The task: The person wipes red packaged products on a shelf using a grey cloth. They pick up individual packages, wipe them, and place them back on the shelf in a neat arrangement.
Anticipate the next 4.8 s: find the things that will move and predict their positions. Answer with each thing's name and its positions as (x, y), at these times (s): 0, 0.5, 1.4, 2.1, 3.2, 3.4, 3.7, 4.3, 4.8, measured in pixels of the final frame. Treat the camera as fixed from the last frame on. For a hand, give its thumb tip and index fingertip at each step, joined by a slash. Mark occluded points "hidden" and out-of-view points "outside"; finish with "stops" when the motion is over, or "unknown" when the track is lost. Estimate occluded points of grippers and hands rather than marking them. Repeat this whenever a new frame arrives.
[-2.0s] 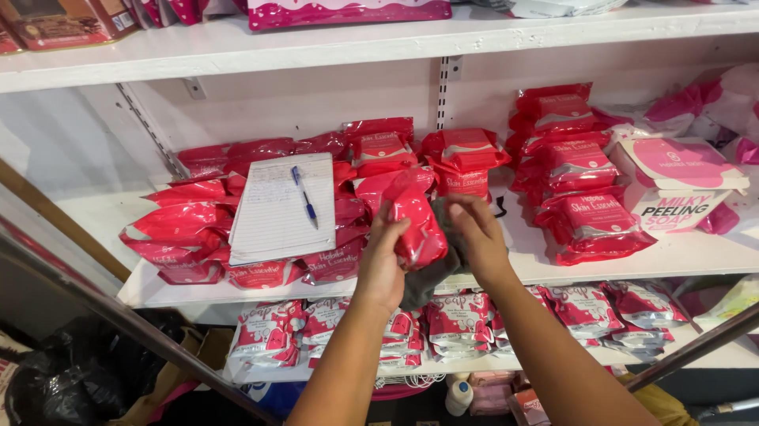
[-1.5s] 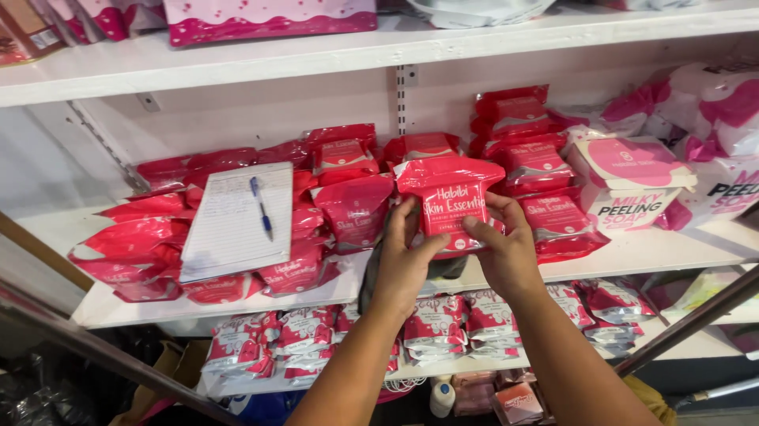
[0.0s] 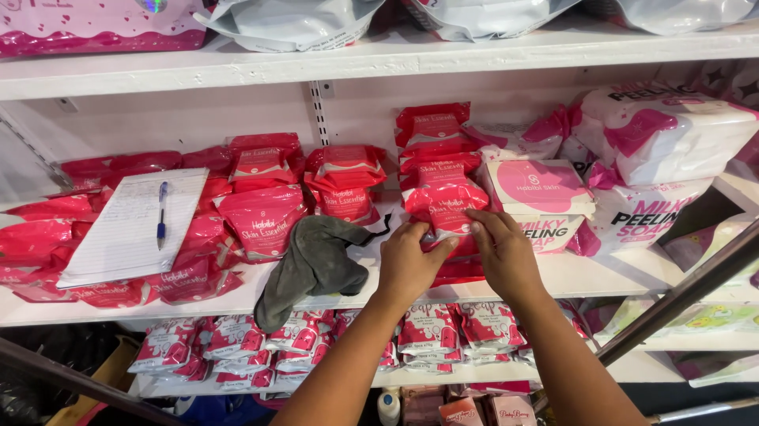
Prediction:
red soap packet: (447, 209) (450, 208) (449, 156) (445, 145) (433, 151) stops
left hand: (456, 241)/(435, 229) (451, 246)/(426, 203) (443, 175)/(432, 142) (440, 182)/(436, 145) (286, 221)/(253, 164) (249, 231)/(211, 172) (232, 237)/(198, 181) (215, 258)/(187, 195) (197, 253)/(182, 198)
right hand: (475, 224)/(472, 210) (459, 234)/(475, 203) (464, 172)/(460, 148) (455, 180)/(455, 149) (311, 224)/(307, 165) (271, 227)/(262, 170) (232, 232)/(226, 176) (240, 241)/(228, 169) (259, 239)/(247, 199)

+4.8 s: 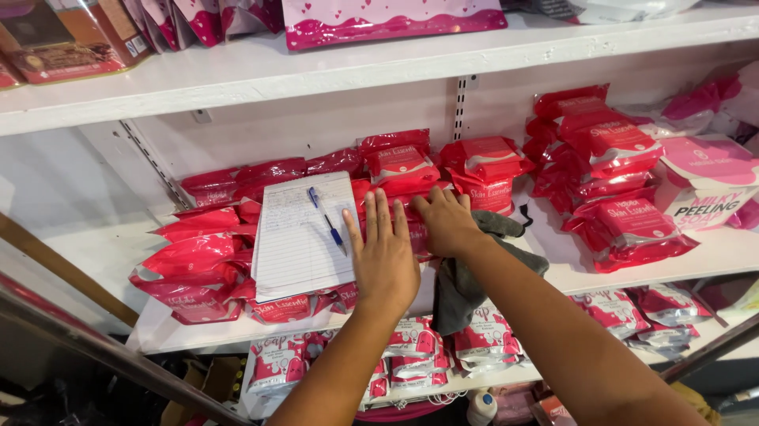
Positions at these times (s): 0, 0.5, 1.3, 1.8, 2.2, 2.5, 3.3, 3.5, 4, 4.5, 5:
pinkish-red soap packet: (410, 220) (402, 212) (462, 236) (402, 223) (424, 234) (428, 243) (416, 234) (402, 227) (448, 249) (422, 210) (397, 207)
grey and yellow cloth: (477, 266) (477, 266) (477, 266) (479, 270) (501, 257) (516, 259) (475, 229) (451, 244) (520, 250) (469, 280) (492, 237)
left hand: (407, 253)/(393, 200) (443, 266)/(432, 238) (509, 257)/(491, 231) (447, 234)/(429, 226) (454, 244)/(445, 235) (455, 254)/(446, 238) (439, 258)/(438, 246) (426, 256)/(433, 247) (447, 247)/(457, 243) (427, 212)/(493, 221) (436, 220)/(460, 213)
right hand: (432, 238)/(415, 200) (434, 240)/(429, 210) (522, 258)/(488, 211) (462, 296)/(468, 237) (497, 270)/(511, 235) (517, 267)/(533, 230) (472, 235)/(491, 213) (443, 281)/(459, 235) (533, 230)/(514, 229) (488, 266)/(485, 246) (499, 252)/(511, 212)

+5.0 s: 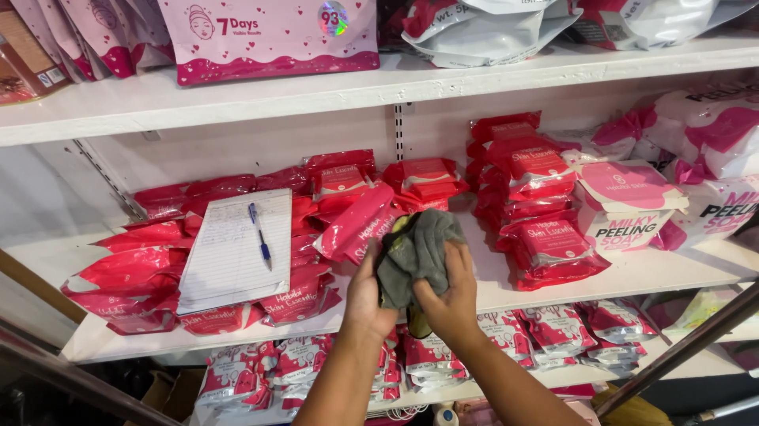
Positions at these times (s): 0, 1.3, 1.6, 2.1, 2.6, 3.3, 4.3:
pinkish-red soap packet: (359, 225) (399, 248) (390, 244) (374, 238) (366, 234) (458, 220) (565, 139)
grey and yellow cloth: (419, 263) (466, 221) (393, 265) (452, 235) (451, 242) (436, 262) (436, 262)
left hand: (372, 243)/(398, 237) (402, 275)/(390, 234) (408, 276)/(396, 247) (377, 248)/(377, 237) (343, 237)/(371, 236) (457, 236)/(448, 217) (569, 175)/(536, 141)
right hand: (423, 278)/(434, 239) (475, 220)/(484, 200) (415, 269)/(411, 229) (457, 247)/(468, 219) (449, 257)/(465, 230) (506, 267)/(508, 209) (591, 179)/(600, 148)

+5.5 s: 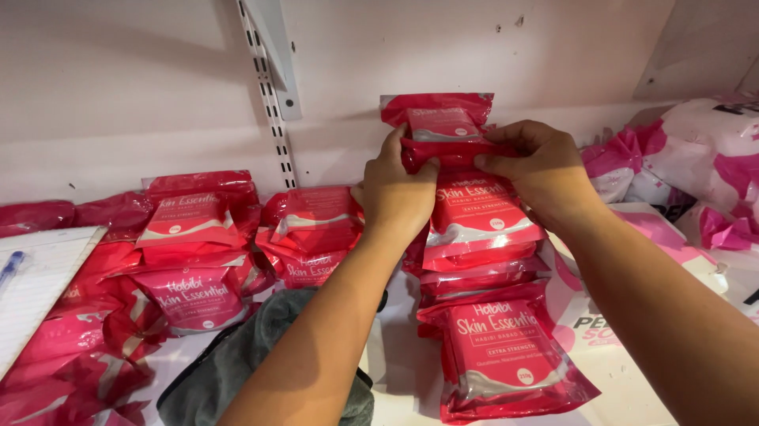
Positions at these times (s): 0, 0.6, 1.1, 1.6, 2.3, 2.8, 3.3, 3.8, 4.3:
pinkish-red soap packet: (441, 125) (418, 144) stops
red soap packet: (314, 214) (314, 214) (314, 214) (314, 214) (314, 214) (314, 214) (319, 235) (276, 255) (203, 345)
left hand: (435, 163)/(406, 125) (471, 209)/(435, 142) (443, 311)/(408, 230) (252, 380)/(212, 294) (180, 353)/(139, 265) (272, 293)/(251, 230) (281, 294)/(260, 239) (192, 327)/(160, 268) (44, 400)/(127, 375)
right hand: (480, 161)/(486, 139) (505, 221)/(521, 157) (484, 322)/(496, 235) outside/(278, 326) (185, 361)/(187, 278) (298, 302)/(298, 252) (326, 265)/(358, 228) (245, 312)/(288, 262) outside/(150, 383)

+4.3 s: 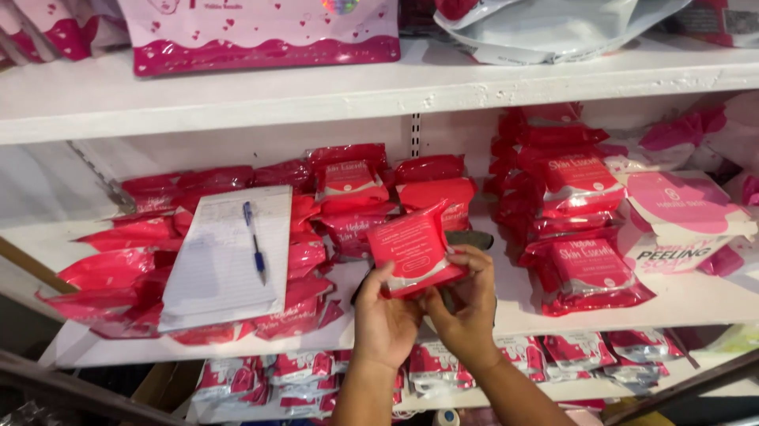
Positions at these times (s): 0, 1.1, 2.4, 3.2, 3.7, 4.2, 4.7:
red soap packet: (413, 250) (407, 264) (423, 253) (380, 264) (381, 267) (394, 283) (422, 276)
grey and yellow cloth: (457, 254) (465, 277) (406, 321) (430, 279) (434, 275) (411, 277) (456, 263)
left hand: (384, 266)/(409, 258) (358, 270)/(385, 261) (427, 321)/(406, 260) (374, 283)/(354, 248) (373, 279)/(358, 251) (402, 291)/(398, 262) (414, 309)/(408, 266)
right hand: (429, 290)/(454, 253) (440, 297)/(445, 271) (397, 299)/(456, 249) (414, 278)/(427, 245) (440, 283)/(460, 256) (402, 298)/(424, 253) (451, 257)/(468, 227)

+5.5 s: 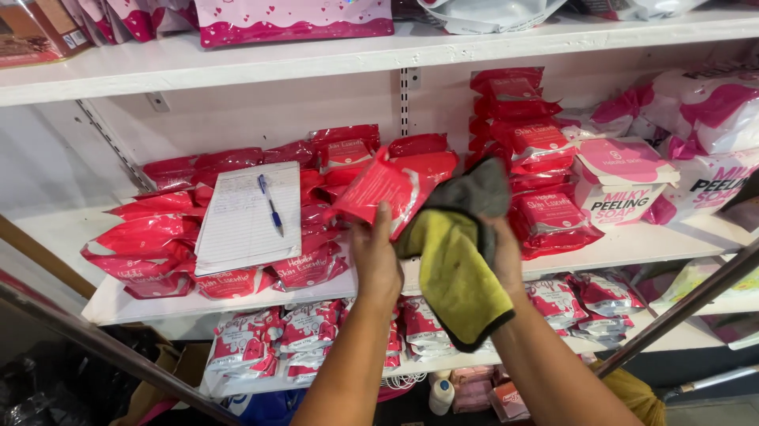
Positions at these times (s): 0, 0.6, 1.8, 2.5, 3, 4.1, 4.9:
red soap packet: (384, 195) (417, 217) (397, 197) (465, 173) (528, 153) (566, 106) (559, 90)
grey and yellow cloth: (463, 243) (469, 219) (436, 254) (426, 239) stops
left hand: (381, 206)/(376, 196) (398, 223)/(400, 212) (385, 201)/(386, 194) (460, 193)/(451, 171) (509, 167)/(510, 168) (572, 134)/(538, 106) (553, 108)/(536, 82)
right hand: (476, 219)/(446, 225) (474, 198)/(473, 188) (460, 225)/(452, 205) (481, 202)/(513, 157) (549, 186)/(583, 158) (585, 137)/(598, 105) (584, 104)/(592, 77)

